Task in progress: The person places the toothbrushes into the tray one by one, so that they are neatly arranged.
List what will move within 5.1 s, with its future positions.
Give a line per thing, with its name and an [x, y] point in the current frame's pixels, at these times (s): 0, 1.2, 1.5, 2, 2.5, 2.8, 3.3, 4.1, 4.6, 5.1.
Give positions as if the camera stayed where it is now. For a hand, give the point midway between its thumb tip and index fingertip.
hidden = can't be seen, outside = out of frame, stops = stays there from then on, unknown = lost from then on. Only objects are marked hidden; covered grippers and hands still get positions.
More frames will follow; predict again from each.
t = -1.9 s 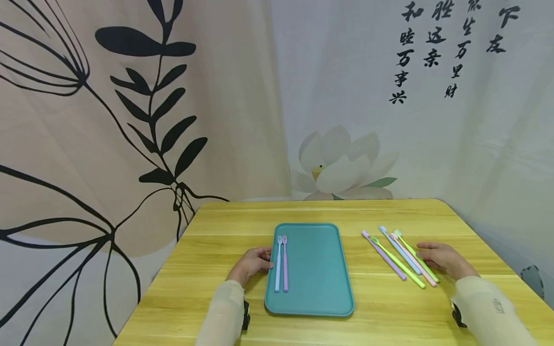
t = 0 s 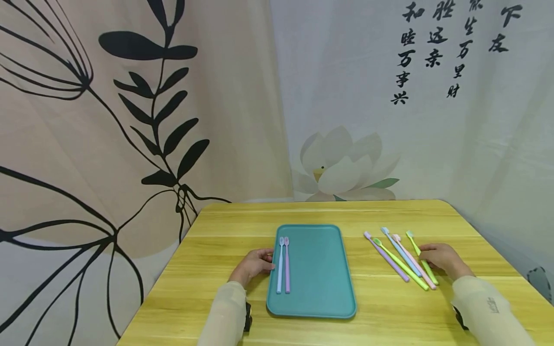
lime green toothbrush: [422, 259] [429, 252] [426, 247] [415, 239] [404, 235] [396, 233] [384, 232] [367, 234] [360, 236] [349, 239]
right hand: [414, 251] [423, 245] [420, 242] [410, 234] [397, 229] [389, 228] [377, 226] [360, 229] [353, 231] [342, 233]

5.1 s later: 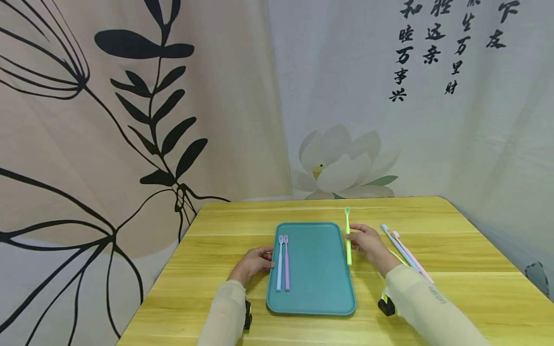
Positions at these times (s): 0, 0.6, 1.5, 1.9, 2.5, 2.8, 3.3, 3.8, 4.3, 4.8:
lime green toothbrush: [348, 236] [335, 240] [321, 247] [314, 251] [305, 255] [302, 256] [297, 259] [297, 263] stops
right hand: [342, 231] [329, 235] [315, 243] [307, 246] [299, 250] [294, 251] [290, 254] stops

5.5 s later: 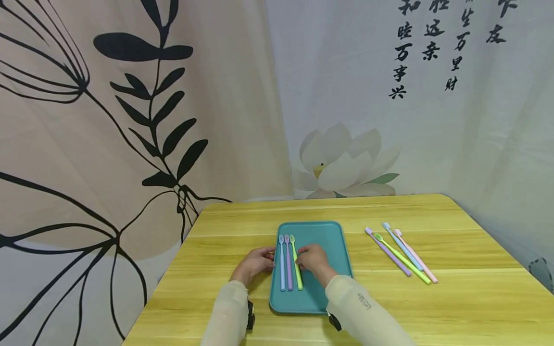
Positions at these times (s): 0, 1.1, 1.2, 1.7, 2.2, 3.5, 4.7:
right hand: [292, 257] [301, 248] [303, 247] [298, 252] [291, 257] [300, 249] [377, 228]

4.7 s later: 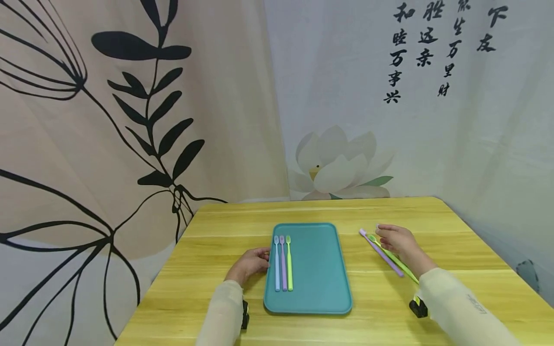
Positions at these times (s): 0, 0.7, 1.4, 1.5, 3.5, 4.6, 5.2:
pink toothbrush: [409, 257] [409, 257] [409, 257] [409, 257] [411, 251] [390, 238] [375, 239]
right hand: [371, 229] [395, 235] [404, 248] [404, 248] [402, 246] [381, 233] [366, 234]

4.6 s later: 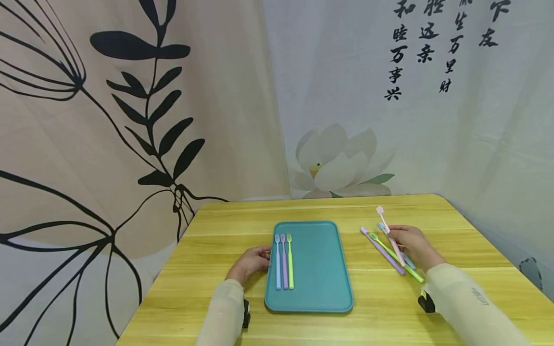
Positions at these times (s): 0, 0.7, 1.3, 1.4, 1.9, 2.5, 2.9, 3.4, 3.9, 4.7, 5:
pink toothbrush: [391, 236] [376, 238] [362, 238] [359, 238] [348, 239] [337, 243] [332, 245] [320, 250] [313, 253] [306, 257] [304, 257]
right hand: [382, 232] [367, 233] [353, 233] [351, 233] [340, 234] [330, 238] [324, 240] [313, 245] [306, 248] [298, 252] [297, 253]

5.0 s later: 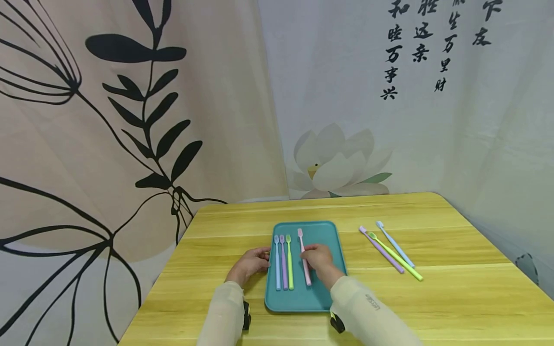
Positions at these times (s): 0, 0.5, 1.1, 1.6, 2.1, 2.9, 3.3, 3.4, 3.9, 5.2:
right hand: [297, 253] [298, 255] [298, 256] [294, 256] [294, 256] [301, 243] [304, 236] [307, 234] [320, 228] [360, 222]

